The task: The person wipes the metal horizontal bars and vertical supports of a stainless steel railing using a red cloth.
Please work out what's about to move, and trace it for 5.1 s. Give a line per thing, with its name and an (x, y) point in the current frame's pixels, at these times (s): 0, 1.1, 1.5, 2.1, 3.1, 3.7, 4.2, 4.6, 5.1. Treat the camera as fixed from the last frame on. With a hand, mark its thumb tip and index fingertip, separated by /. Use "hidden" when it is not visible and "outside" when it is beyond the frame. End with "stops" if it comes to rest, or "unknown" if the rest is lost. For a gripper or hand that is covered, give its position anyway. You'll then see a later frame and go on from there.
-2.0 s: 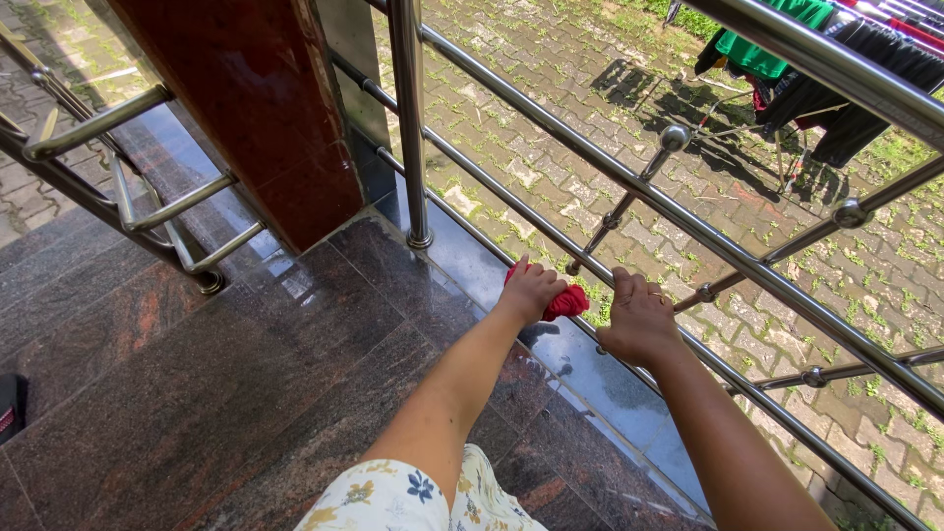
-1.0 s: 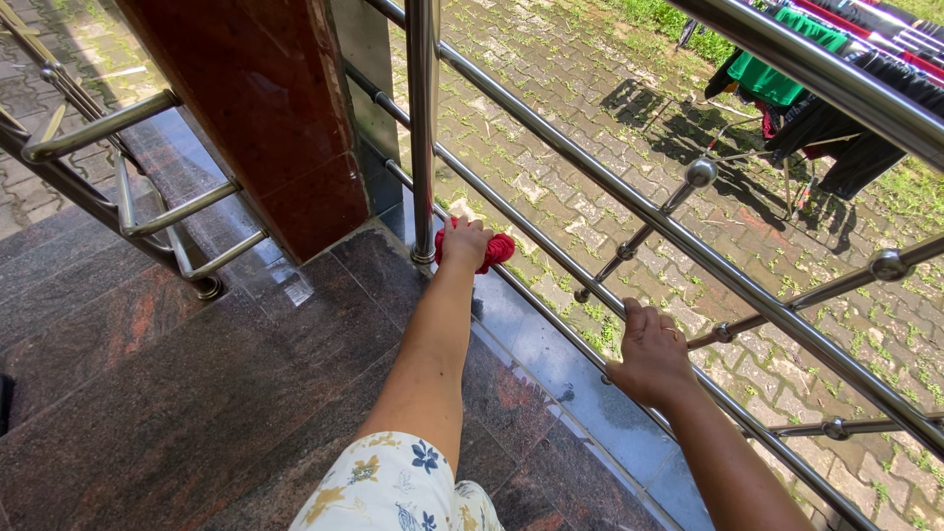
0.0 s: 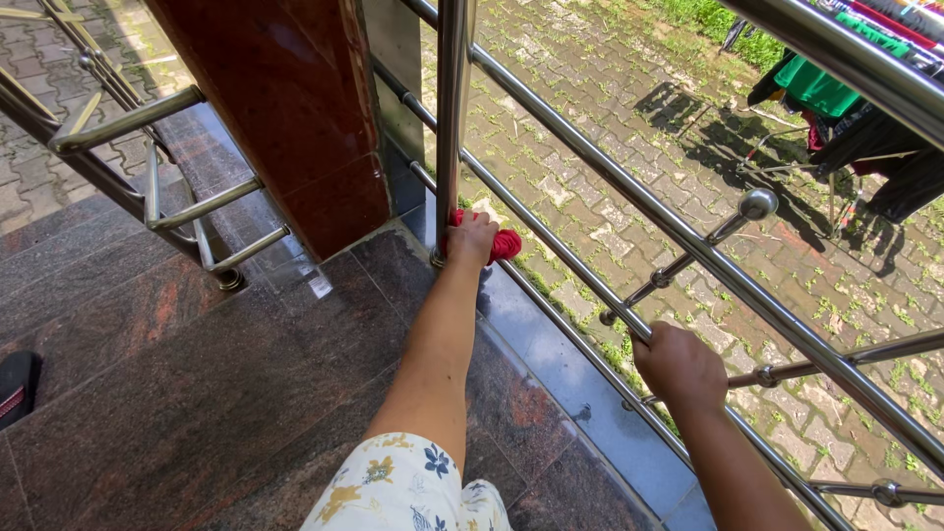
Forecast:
red cloth: (494, 242) (595, 359) (615, 372) (537, 293) (588, 161) (582, 179) (439, 87) outside outside
left hand: (487, 242)/(491, 236) (609, 369)/(607, 360) (611, 373)/(625, 365) (521, 303)/(533, 281) (584, 208)/(609, 157) (573, 196)/(564, 192) (412, 52)/(399, 55) outside outside
right hand: (639, 338)/(651, 364) (626, 323)/(639, 327) (623, 323)/(637, 329) (628, 330)/(638, 342) (631, 336)/(656, 339) (788, 91)/(816, 128) (769, 58)/(804, 90) (739, 70)/(808, 156) (749, 96)/(803, 182)

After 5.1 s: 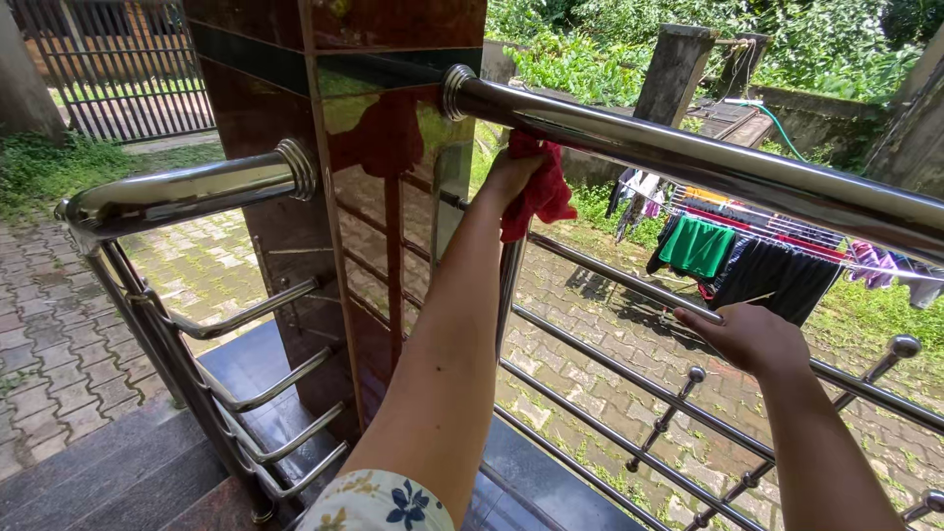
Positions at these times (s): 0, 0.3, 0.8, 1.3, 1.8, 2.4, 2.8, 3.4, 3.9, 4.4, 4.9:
red cloth: (538, 184) (532, 162) (532, 189) (509, 191) (505, 213) (509, 230) (475, 212) (463, 210) (472, 222) (457, 225) (459, 222)
left hand: (548, 154)/(548, 158) (545, 160)/(532, 154) (546, 166)/(543, 162) (533, 198)/(515, 181) (539, 229)/(512, 210) (529, 233)/(499, 217) (472, 213)/(478, 202) (481, 210)/(480, 213) (495, 216)/(492, 206) (500, 228)/(494, 224) (509, 223)/(497, 220)
right hand: (680, 310)/(722, 344) (677, 311)/(723, 345) (685, 318)/(731, 355) (674, 311)/(725, 345) (585, 270)/(615, 281) (587, 274)/(620, 288) stops

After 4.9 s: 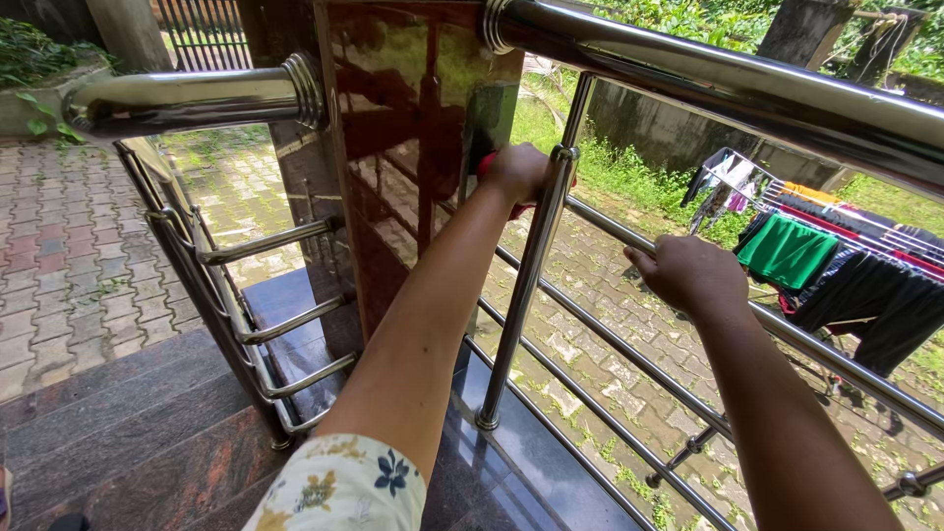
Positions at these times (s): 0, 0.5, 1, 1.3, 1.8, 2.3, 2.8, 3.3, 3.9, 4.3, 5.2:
red cloth: (501, 174) (543, 131) (566, 139) (585, 114) (555, 186) (514, 166) (519, 188) (519, 231) (508, 260) (508, 253) (517, 264)
left hand: (556, 181)/(543, 177) (552, 112)/(550, 106) (598, 117)/(593, 112) (591, 124)/(575, 122) (574, 198)/(558, 183) (525, 168)/(535, 160) (555, 178)/(550, 168) (518, 233)/(510, 199) (533, 260)/(516, 264) (504, 262)/(519, 235) (515, 273)/(517, 268)

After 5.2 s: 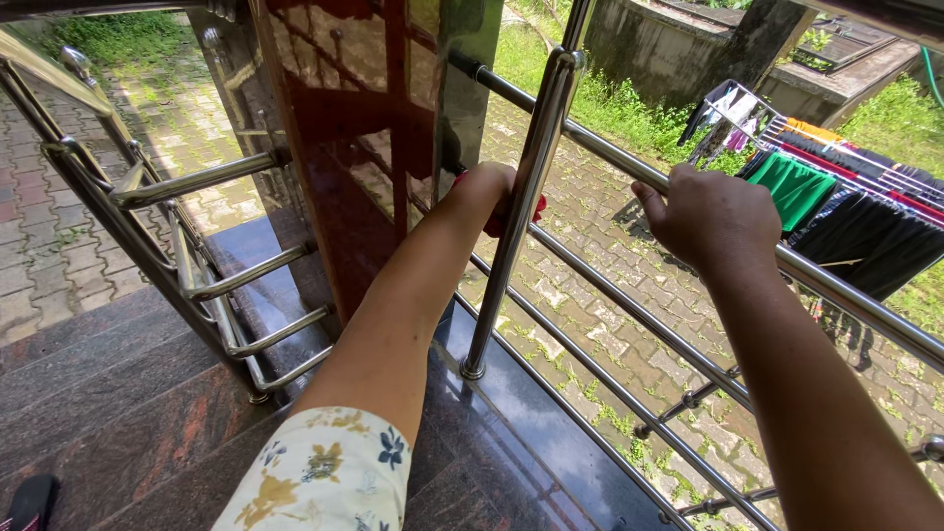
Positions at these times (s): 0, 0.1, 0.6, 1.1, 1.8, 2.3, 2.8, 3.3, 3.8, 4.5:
red cloth: (501, 214) (502, 209) (492, 209) (483, 223) (537, 267) (502, 267) (536, 253) (504, 241) (496, 270) (539, 241)
left hand: (499, 224)/(501, 218) (504, 221)/(504, 214) (487, 213)/(492, 202) (490, 222)/(485, 203) (542, 264)/(517, 245) (520, 259)/(526, 251) (547, 235)/(532, 237) (519, 213)/(529, 214) (502, 235)/(513, 237) (551, 237)/(527, 225)
right hand: (636, 190)/(685, 206) (637, 184)/(687, 203) (634, 191)/(686, 207) (638, 196)/(681, 213) (654, 193)/(702, 214) (655, 189)/(702, 207) (658, 191)/(711, 210) (658, 190)/(709, 208) stops

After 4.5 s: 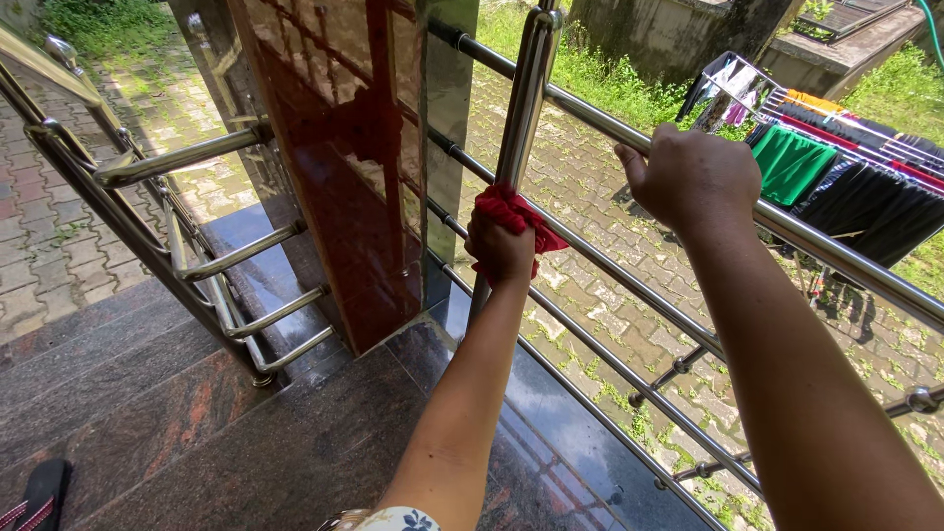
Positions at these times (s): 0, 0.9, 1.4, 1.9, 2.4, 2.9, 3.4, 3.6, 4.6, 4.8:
red cloth: (513, 218) (454, 222) (449, 256) (463, 257) (437, 245) (465, 256) (499, 277) (505, 288) (492, 302) (498, 301)
left hand: (525, 213)/(501, 201) (445, 214)/(437, 217) (462, 257)/(465, 254) (466, 258)/(466, 256) (485, 264)/(479, 262) (473, 253)/(475, 242) (510, 261)/(490, 262) (511, 277)/(486, 271) (497, 290)/(469, 292) (506, 293)/(475, 288)
right hand: (621, 155)/(676, 174) (614, 164)/(669, 173) (617, 170)/(673, 175) (623, 173)/(679, 173) (626, 165)/(684, 168) (634, 157)/(691, 166) (641, 148)/(702, 161) (643, 148)/(703, 159) (634, 156)/(693, 149) (620, 184)/(657, 150)

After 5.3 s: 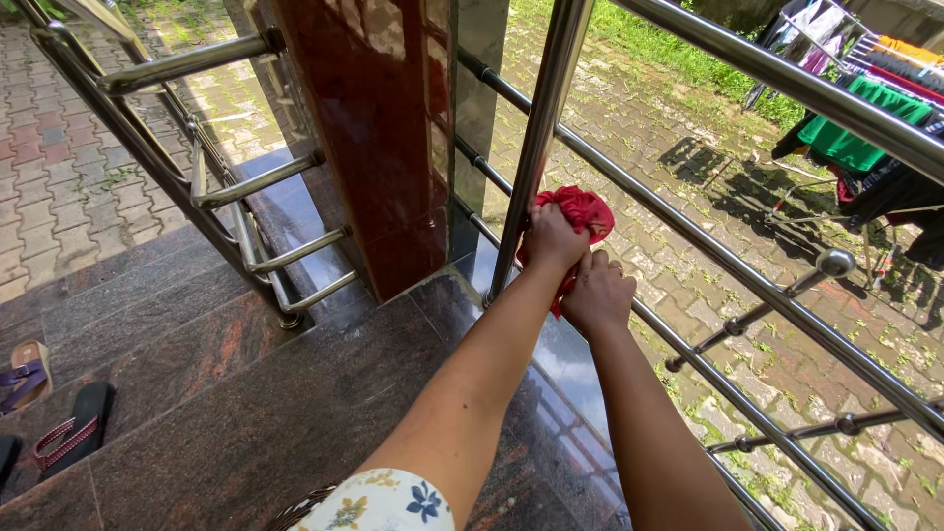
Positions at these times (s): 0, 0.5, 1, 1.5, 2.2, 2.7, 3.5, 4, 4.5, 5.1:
red cloth: (572, 221) (541, 256) (507, 269) (483, 243) (494, 241) (486, 264) (529, 224) (512, 231) (521, 232) (504, 273)
left hand: (583, 233)/(557, 211) (542, 248)/(518, 238) (509, 215)/(517, 229) (496, 236)/(489, 236) (503, 238)/(493, 241) (462, 231)/(485, 227) (553, 222)/(521, 197) (538, 228)/(511, 223) (538, 226)/(515, 222) (502, 254)/(492, 256)
right hand: (569, 291)/(586, 269) (573, 280)/(590, 283) (576, 277)/(590, 282) (574, 274)/(589, 282) (576, 273)/(590, 281) (579, 270)/(591, 275) (583, 275)/(596, 278) (579, 275)/(595, 278) (594, 272)/(600, 274) (591, 267)/(600, 273)

